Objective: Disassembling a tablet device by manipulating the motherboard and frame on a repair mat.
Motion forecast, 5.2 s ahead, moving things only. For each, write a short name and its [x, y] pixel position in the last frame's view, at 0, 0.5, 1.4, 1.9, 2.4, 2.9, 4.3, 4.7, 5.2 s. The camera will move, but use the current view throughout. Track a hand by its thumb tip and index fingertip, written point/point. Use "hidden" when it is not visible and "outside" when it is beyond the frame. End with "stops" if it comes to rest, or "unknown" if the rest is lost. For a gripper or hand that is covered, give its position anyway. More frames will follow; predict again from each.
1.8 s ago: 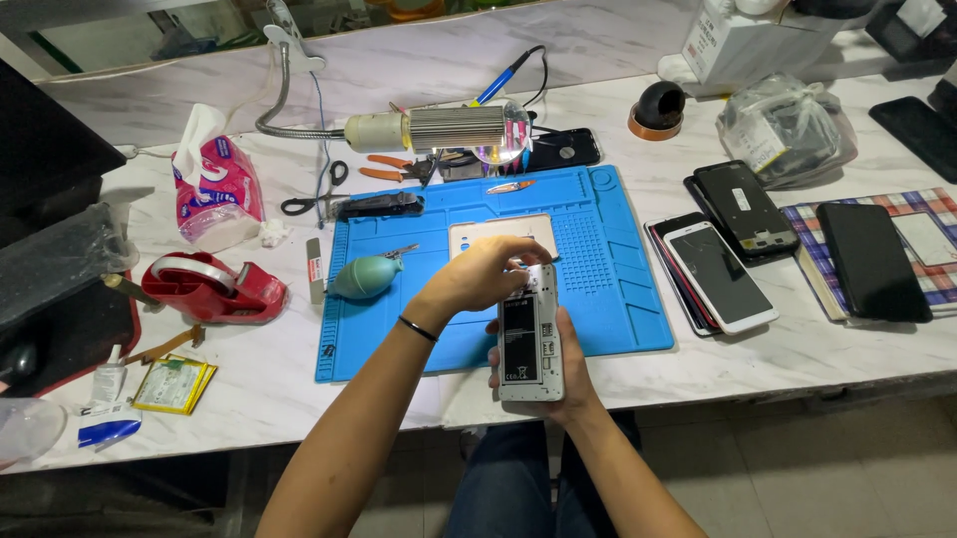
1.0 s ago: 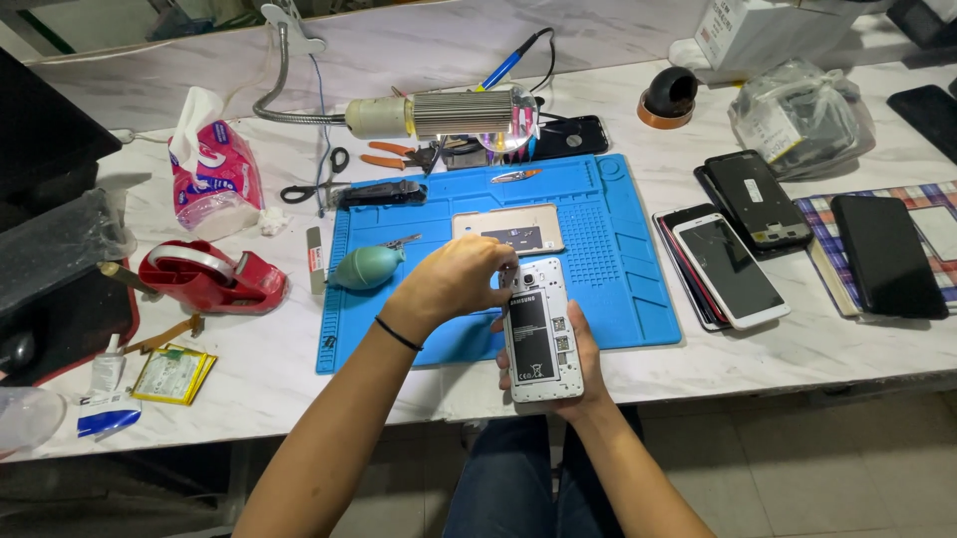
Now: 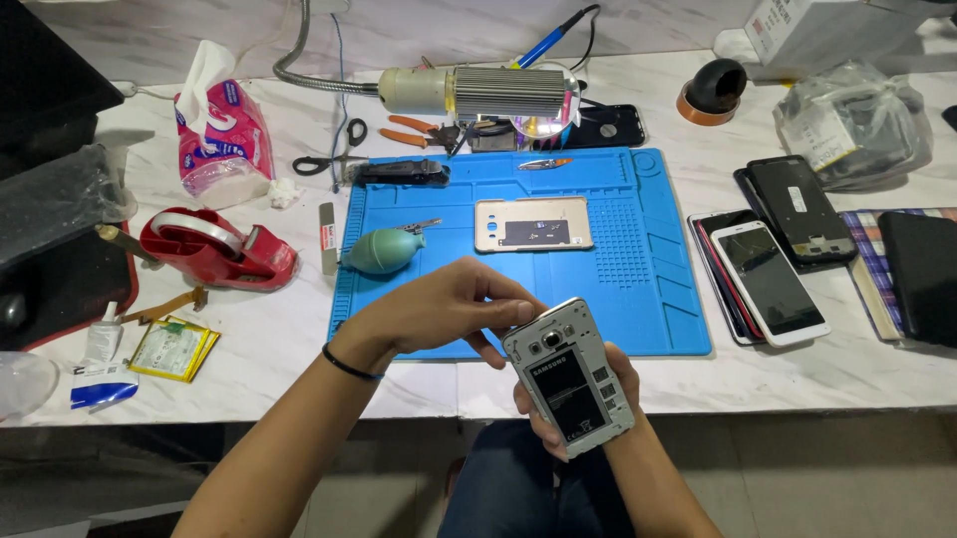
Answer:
white Samsung phone with exposed battery: [568, 377] [566, 387] [551, 394] [548, 392] [543, 396] [542, 391] [590, 401] [578, 409] [566, 408]
left hand: [536, 311]/[557, 330] [534, 351]/[559, 347] [513, 344]/[521, 362] [512, 342]/[526, 348] [518, 343]/[529, 351] [512, 332]/[529, 331] [552, 379]/[581, 352] [528, 376]/[568, 380] [523, 380]/[536, 372]
right hand: [608, 345]/[513, 360] [612, 365]/[522, 372] [589, 364]/[499, 379] [591, 362]/[501, 376] [577, 366]/[494, 391] [573, 358]/[491, 387] [630, 360]/[516, 384] [614, 364]/[531, 418] [598, 365]/[519, 419]

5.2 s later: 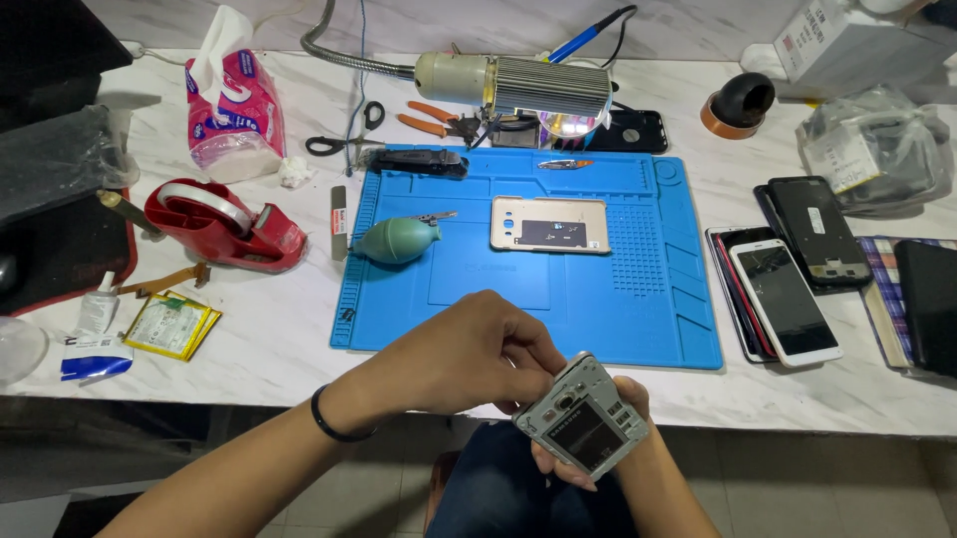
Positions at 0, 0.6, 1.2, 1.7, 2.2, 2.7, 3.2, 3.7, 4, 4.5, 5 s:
white Samsung phone with exposed battery: [582, 418] [579, 420] [576, 414] [572, 409] [572, 411] [571, 410] [564, 394] [569, 392] [570, 370] [566, 298] [564, 320]
left hand: [548, 390]/[558, 381] [548, 389]/[558, 383] [533, 379]/[540, 384] [537, 364]/[552, 372] [534, 373]/[542, 378] [534, 360]/[547, 369] [521, 333]/[527, 352] [537, 329]/[558, 342] [534, 297]/[551, 299] [542, 330]/[536, 284] [537, 273]/[541, 251]
right hand: [610, 375]/[526, 424] [605, 375]/[523, 428] [609, 375]/[523, 420] [607, 370]/[511, 399] [604, 376]/[517, 400] [603, 368]/[513, 389] [589, 356]/[508, 362] [603, 357]/[512, 371] [600, 336]/[519, 337] [593, 278]/[574, 260] [576, 288]/[577, 263]

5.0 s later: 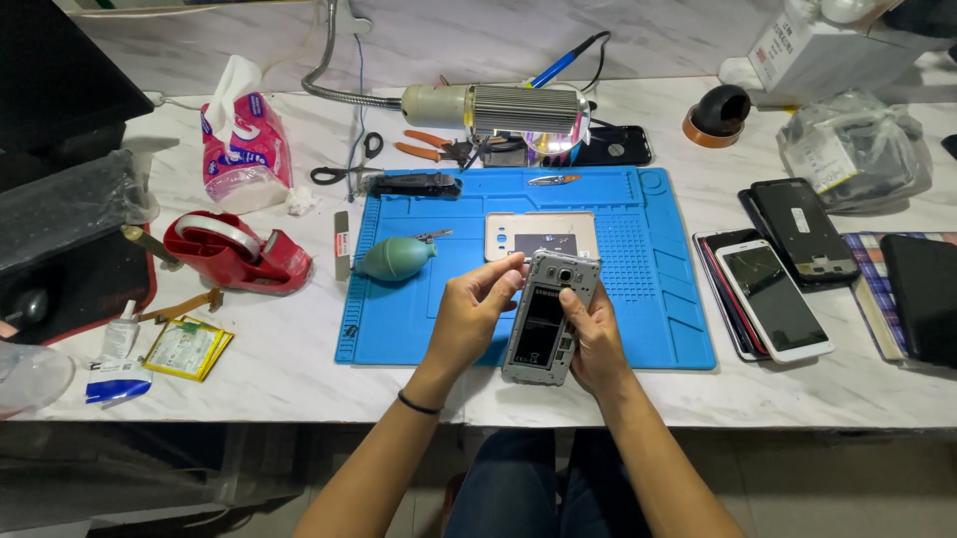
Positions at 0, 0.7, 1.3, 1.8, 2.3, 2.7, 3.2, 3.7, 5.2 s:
white Samsung phone with exposed battery: [550, 318] [552, 324] [543, 334] [521, 279] [590, 305] [595, 310] [593, 310] [578, 317] [560, 331]
left hand: [521, 275]/[525, 254] [544, 258]/[559, 253] [576, 270]/[579, 272] [483, 217]/[487, 224] [526, 320]/[530, 304] [530, 325]/[534, 309] [567, 305]/[576, 301] [573, 288]/[572, 264] [563, 264]/[561, 266]
right hand: [561, 288]/[561, 265] [555, 294]/[554, 280] [546, 297]/[538, 290] [624, 279]/[553, 269] [631, 288]/[622, 268] [629, 293]/[627, 279] [613, 283]/[619, 273] [586, 283]/[598, 259] [566, 290]/[551, 294]

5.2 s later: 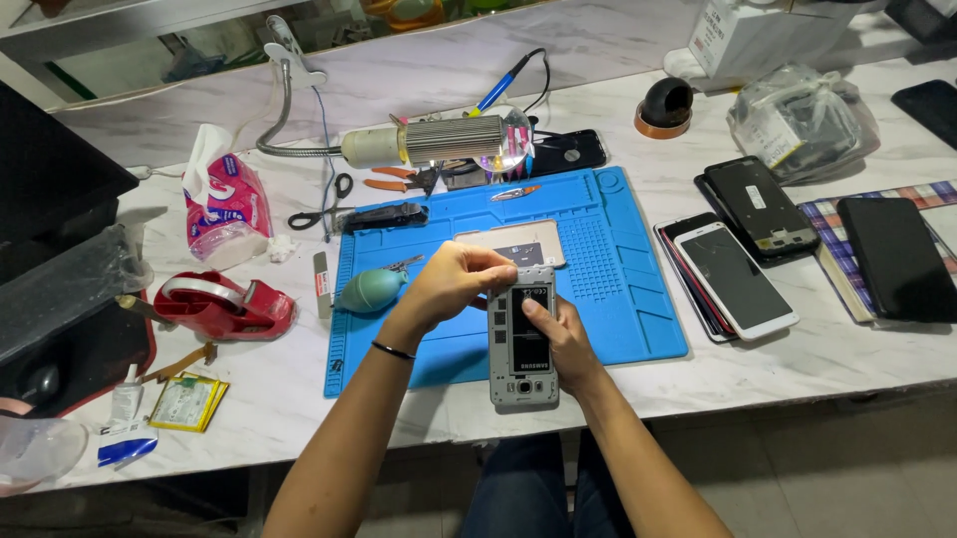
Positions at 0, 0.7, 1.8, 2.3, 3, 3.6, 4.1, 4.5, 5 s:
white Samsung phone with exposed battery: [523, 338] [519, 341] [575, 292] [563, 292] [545, 299] [536, 310] [524, 302] [547, 268] [564, 293]
left hand: [518, 273]/[520, 275] [507, 277]/[503, 286] [529, 318]/[535, 310] [537, 287]/[538, 275] [534, 262]/[542, 251] [528, 253]/[537, 238] [498, 243]/[501, 234] [492, 279]/[480, 268] [506, 292]/[513, 277]
right hand: [520, 298]/[508, 304] [569, 290]/[509, 303] [577, 284]/[581, 282] [554, 285]/[557, 269] [543, 287]/[545, 261] [530, 296]/[529, 276] [535, 296]/[517, 286] [590, 257]/[576, 264] [578, 275]/[572, 252]

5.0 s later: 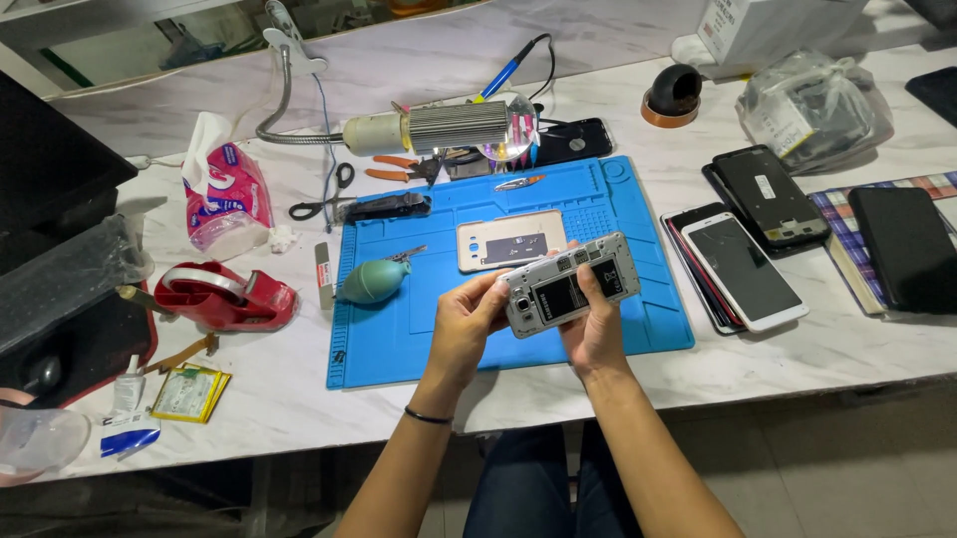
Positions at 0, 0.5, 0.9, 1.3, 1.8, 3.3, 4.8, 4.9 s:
white Samsung phone with exposed battery: [568, 284] [559, 294] [555, 299] [537, 314] [525, 317] [490, 296] [528, 306] [525, 307]
left hand: [509, 283]/[517, 267] [517, 283]/[524, 275] [526, 284]/[531, 284] [527, 253]/[533, 241] [514, 243]/[520, 245] [446, 252]/[455, 259] [520, 260]/[531, 249] [520, 263]/[530, 250]
right hand: [582, 266]/[576, 242] [561, 274]/[561, 247] [554, 280]/[562, 250] [528, 288]/[536, 260] [527, 293]/[515, 276] [543, 284]/[512, 270] [524, 287]/[518, 274] [523, 288]/[517, 276]

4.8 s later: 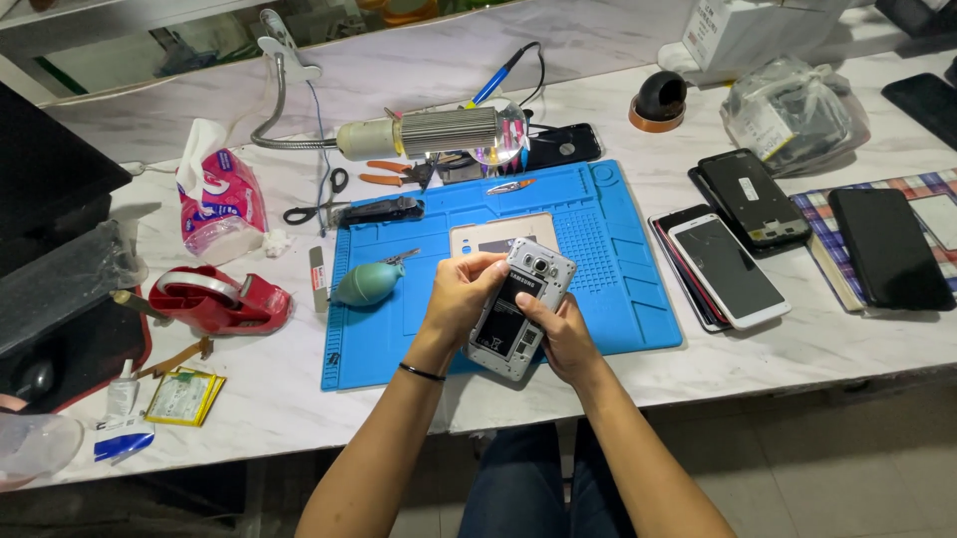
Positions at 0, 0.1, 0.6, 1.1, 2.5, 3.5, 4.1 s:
white Samsung phone with exposed battery: [519, 309] [516, 311] [508, 305] [498, 304] [482, 285] [520, 324] [520, 321]
left hand: [511, 265]/[522, 254] [512, 267]/[521, 255] [486, 251]/[495, 248] [478, 238]/[485, 235] [478, 273]/[482, 260] [498, 373]/[503, 320] [487, 368]/[506, 319]
right hand: [515, 291]/[509, 278] [514, 292]/[508, 281] [506, 297]/[498, 299] [501, 302]/[496, 303] [548, 278]/[500, 280] [585, 281]/[593, 258] [600, 292]/[589, 279]

